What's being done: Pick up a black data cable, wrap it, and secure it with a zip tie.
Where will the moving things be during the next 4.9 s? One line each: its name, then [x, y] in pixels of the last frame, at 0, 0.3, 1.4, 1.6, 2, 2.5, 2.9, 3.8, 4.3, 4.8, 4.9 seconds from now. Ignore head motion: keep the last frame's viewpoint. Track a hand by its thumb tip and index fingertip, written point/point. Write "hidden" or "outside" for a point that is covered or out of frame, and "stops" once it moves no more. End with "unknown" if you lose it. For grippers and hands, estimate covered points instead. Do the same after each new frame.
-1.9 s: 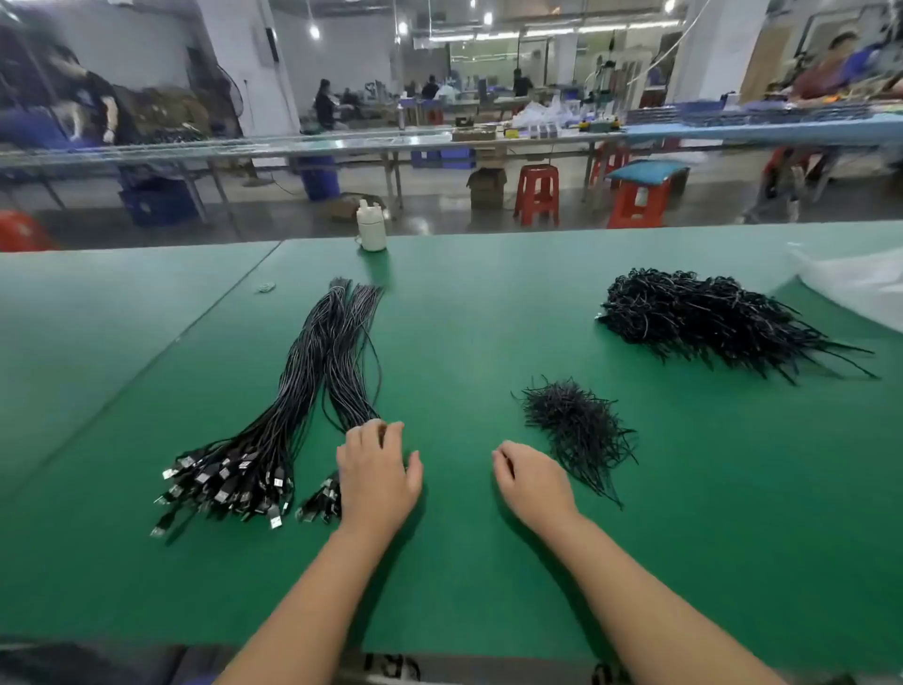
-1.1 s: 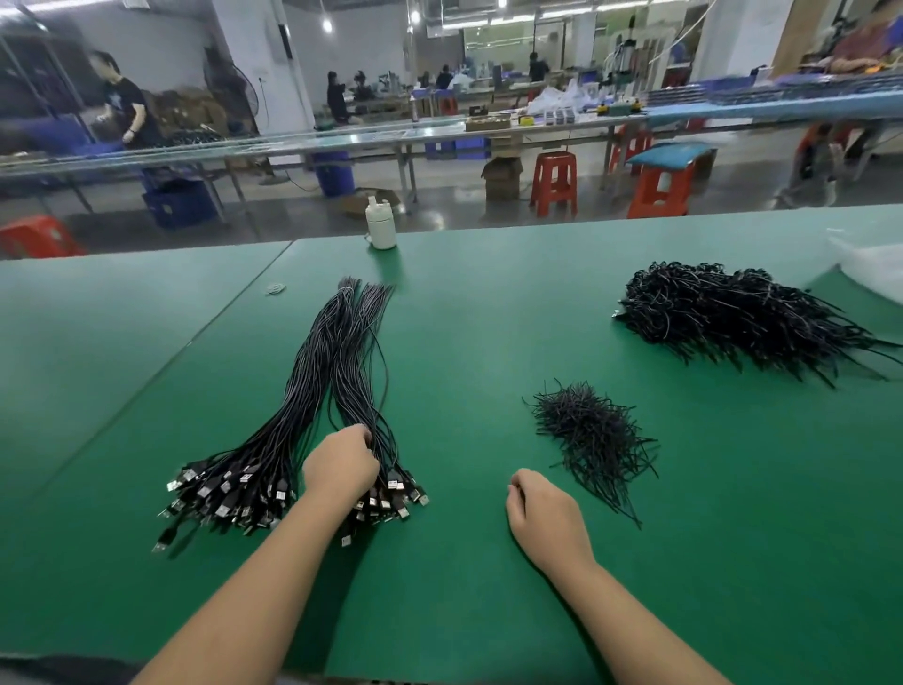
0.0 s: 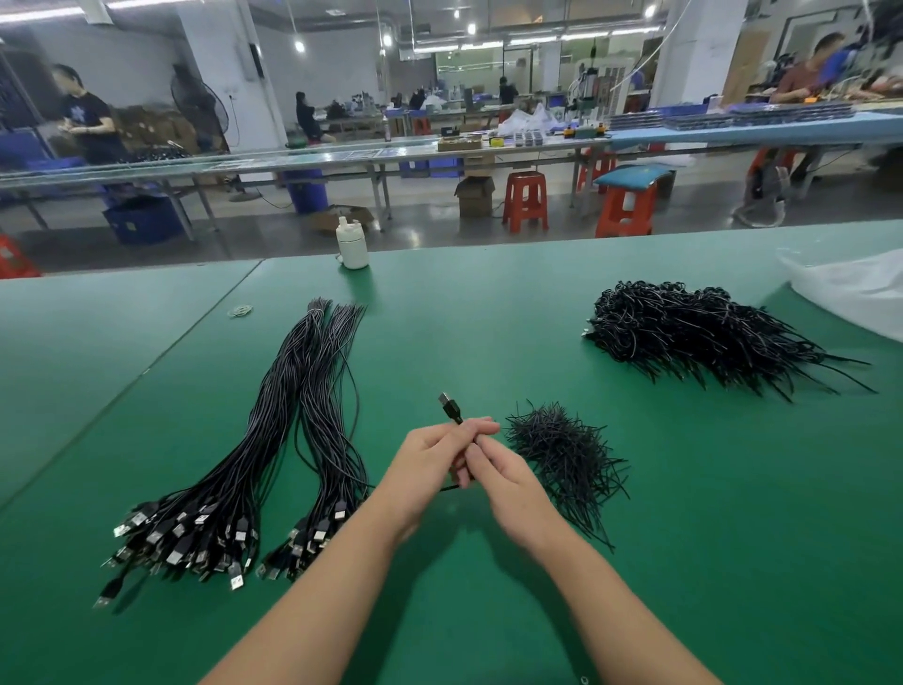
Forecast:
black USB data cable: [449, 484] [456, 496] [460, 540] [463, 538] [453, 490] [445, 497] [472, 484] [466, 457] [462, 459] [472, 488] [473, 489]
left hand: [476, 421]/[499, 427] [472, 431]/[504, 433] [459, 464]/[480, 494] [463, 464]/[475, 501] [433, 444]/[464, 444] [464, 476]/[478, 515] [475, 472]/[493, 496] [474, 461]/[485, 487] [453, 427]/[485, 434] [483, 448]/[495, 472] [481, 450]/[495, 476]
right hand: [466, 445]/[459, 473] [468, 449]/[471, 483] [466, 463]/[474, 494] [469, 461]/[473, 493] [468, 471]/[475, 503] [460, 497]/[477, 521] [481, 464]/[494, 493] [486, 450]/[472, 467] [487, 472]/[466, 478] [469, 523]/[469, 472] [469, 527]/[475, 468]

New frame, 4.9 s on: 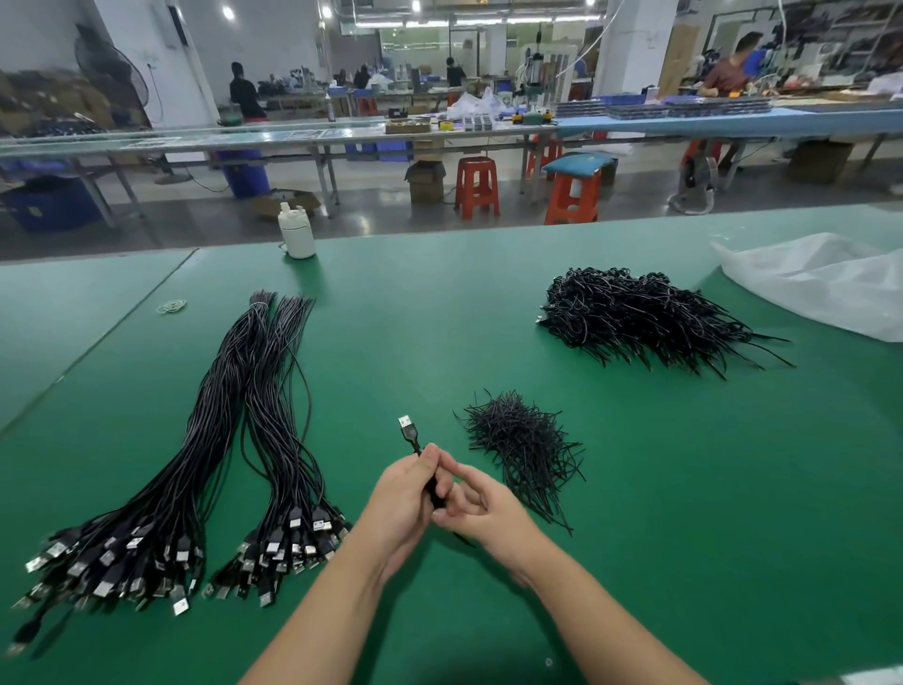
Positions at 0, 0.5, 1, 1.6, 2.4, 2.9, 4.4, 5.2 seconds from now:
black USB data cable: [433, 486] [444, 495] [440, 481] [435, 487] [431, 494] [484, 465] [471, 475] [450, 512]
thin black tie: hidden hidden hidden hidden hidden [450, 412] [480, 475] hidden
left hand: [440, 446]/[455, 471] [458, 471]/[487, 494] [463, 482]/[458, 486] [467, 439]/[457, 412] [507, 463]/[520, 463] [440, 423]/[447, 421] [456, 491]/[470, 492] [463, 494]/[459, 488]
right hand: [431, 524]/[434, 463] [437, 529]/[438, 483] [460, 500]/[449, 497] [466, 509]/[467, 518] [460, 529]/[454, 529] [488, 480]/[487, 503] [470, 487]/[466, 508] [456, 510]/[464, 529]

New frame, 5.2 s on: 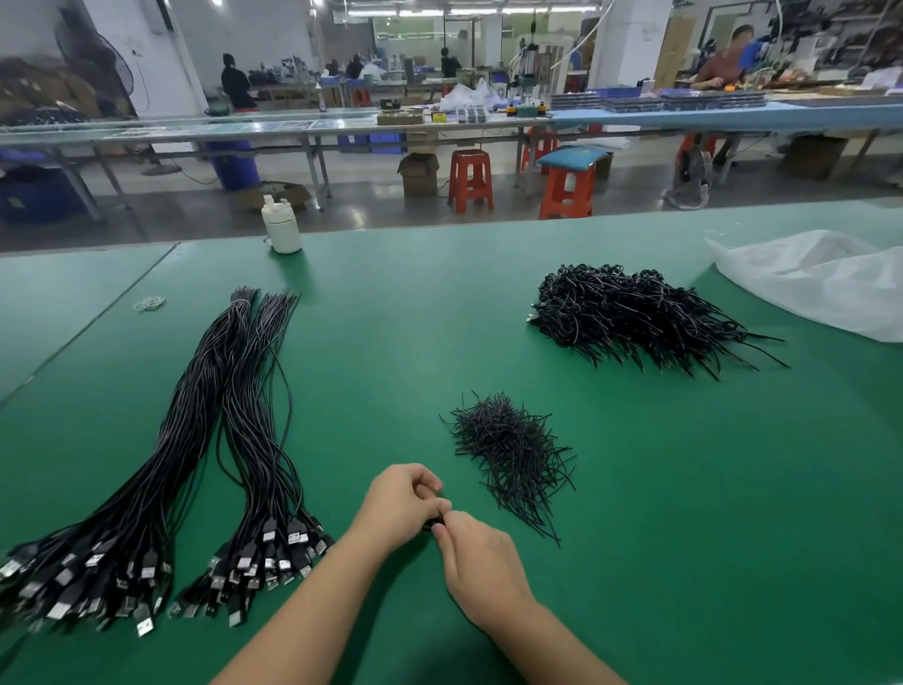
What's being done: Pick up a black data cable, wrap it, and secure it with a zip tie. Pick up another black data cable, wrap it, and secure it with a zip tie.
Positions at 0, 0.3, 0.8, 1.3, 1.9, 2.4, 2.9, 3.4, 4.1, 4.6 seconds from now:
black USB data cable: [432, 523] [431, 527] [429, 535] [403, 544] [430, 544] [434, 501] [431, 474] [440, 475] [469, 486] [650, 446]
left hand: [446, 503]/[442, 497] [451, 505]/[435, 523] [423, 524]/[426, 529] [405, 520]/[412, 521] [421, 534]/[422, 533] [431, 479]/[427, 483] [429, 467]/[425, 472] [429, 454]/[428, 461] [440, 473]/[439, 462] [346, 499]/[343, 486]
right hand: [438, 522]/[447, 541] [441, 530]/[448, 544] [427, 559]/[445, 560] [428, 543]/[433, 512] [445, 540]/[431, 508] [437, 468]/[446, 460] [440, 461]/[434, 470] [452, 468]/[432, 445] [460, 451]/[459, 480] [650, 450]/[679, 466]

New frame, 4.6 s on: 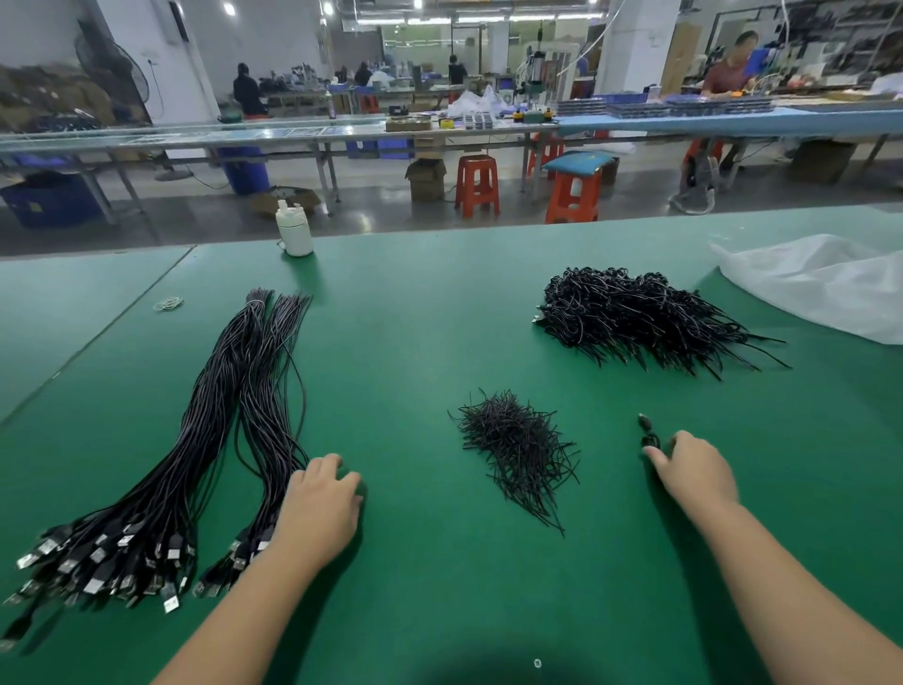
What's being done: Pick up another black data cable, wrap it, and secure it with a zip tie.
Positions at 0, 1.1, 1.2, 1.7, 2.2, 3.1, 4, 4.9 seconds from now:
black USB data cable: [650, 441] [655, 462] stops
black USB data cable: hidden [327, 421] [408, 435] [404, 468] [423, 499] [437, 434] [442, 467] [428, 491]
left hand: [359, 489]/[355, 477] [422, 437]/[428, 428] [436, 441]/[440, 437] [409, 415]/[442, 428] [423, 460]/[434, 497] [419, 444]/[437, 464] [431, 466]/[447, 491] [441, 459]/[447, 481]
right hand: [652, 446]/[679, 462] [419, 462]/[416, 418] [410, 465]/[397, 435] [417, 447]/[415, 481] [445, 438]/[450, 469] [452, 420]/[454, 443] [444, 449]/[446, 470] [412, 521]/[427, 463]

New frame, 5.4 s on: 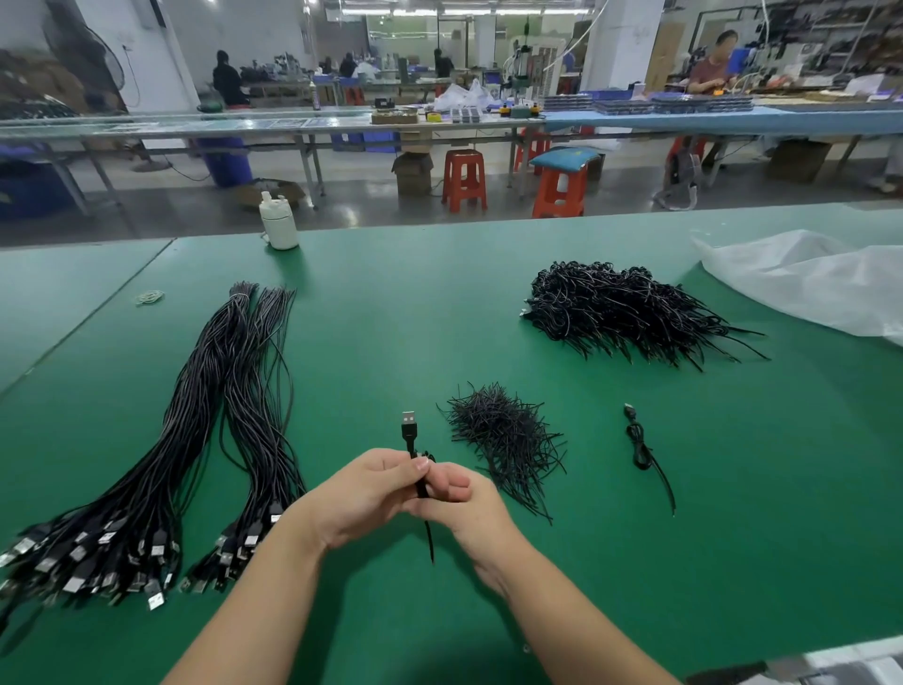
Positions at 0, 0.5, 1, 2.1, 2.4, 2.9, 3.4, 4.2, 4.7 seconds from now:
black USB data cable: [422, 480] [426, 464] [421, 472] [393, 497] [396, 472] [449, 468] [443, 463] [429, 486] [428, 490]
thin black tie: hidden hidden hidden hidden [479, 475] [414, 453] [461, 461] [430, 470] hidden
left hand: [433, 459]/[449, 489] [436, 443]/[417, 458] [433, 472]/[433, 483] [479, 471]/[481, 474] [450, 476]/[465, 468] [402, 461]/[411, 459] [436, 486]/[431, 488] [422, 471]/[430, 480] [436, 464]/[431, 489]
right hand: [408, 511]/[414, 485] [437, 480]/[436, 484] [432, 491]/[432, 491] [425, 581]/[426, 561] [442, 522]/[436, 522] [445, 481]/[446, 500] [446, 470]/[444, 497] [426, 489]/[440, 499] [429, 491]/[441, 497]

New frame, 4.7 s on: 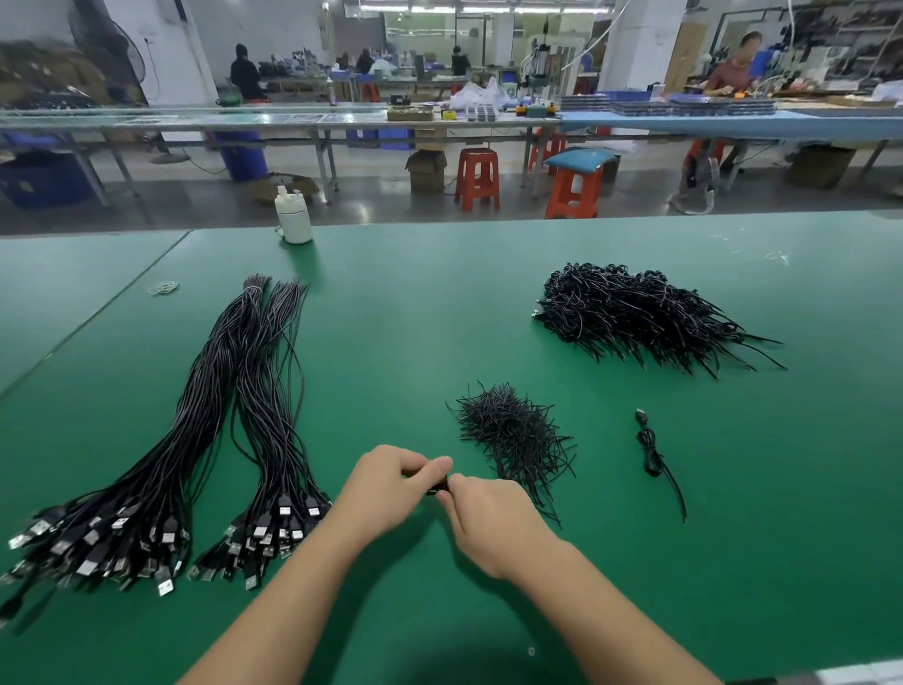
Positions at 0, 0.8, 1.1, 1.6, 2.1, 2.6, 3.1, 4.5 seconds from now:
black USB data cable: [437, 489] [433, 487] [430, 488] [452, 458] [457, 466] [450, 465] [458, 473] [465, 476]
left hand: [447, 463]/[441, 488] [421, 476]/[424, 477] [434, 470]/[428, 468] [437, 454]/[435, 457] [437, 453]/[438, 454] [427, 457]/[427, 460] [436, 458]/[437, 464] [418, 471]/[441, 466]
right hand: [438, 489]/[450, 496] [452, 491]/[443, 456] [447, 463]/[443, 452] [455, 450]/[443, 449] [455, 444]/[453, 449] [455, 476]/[441, 454] [450, 441]/[454, 435] [456, 446]/[470, 492]

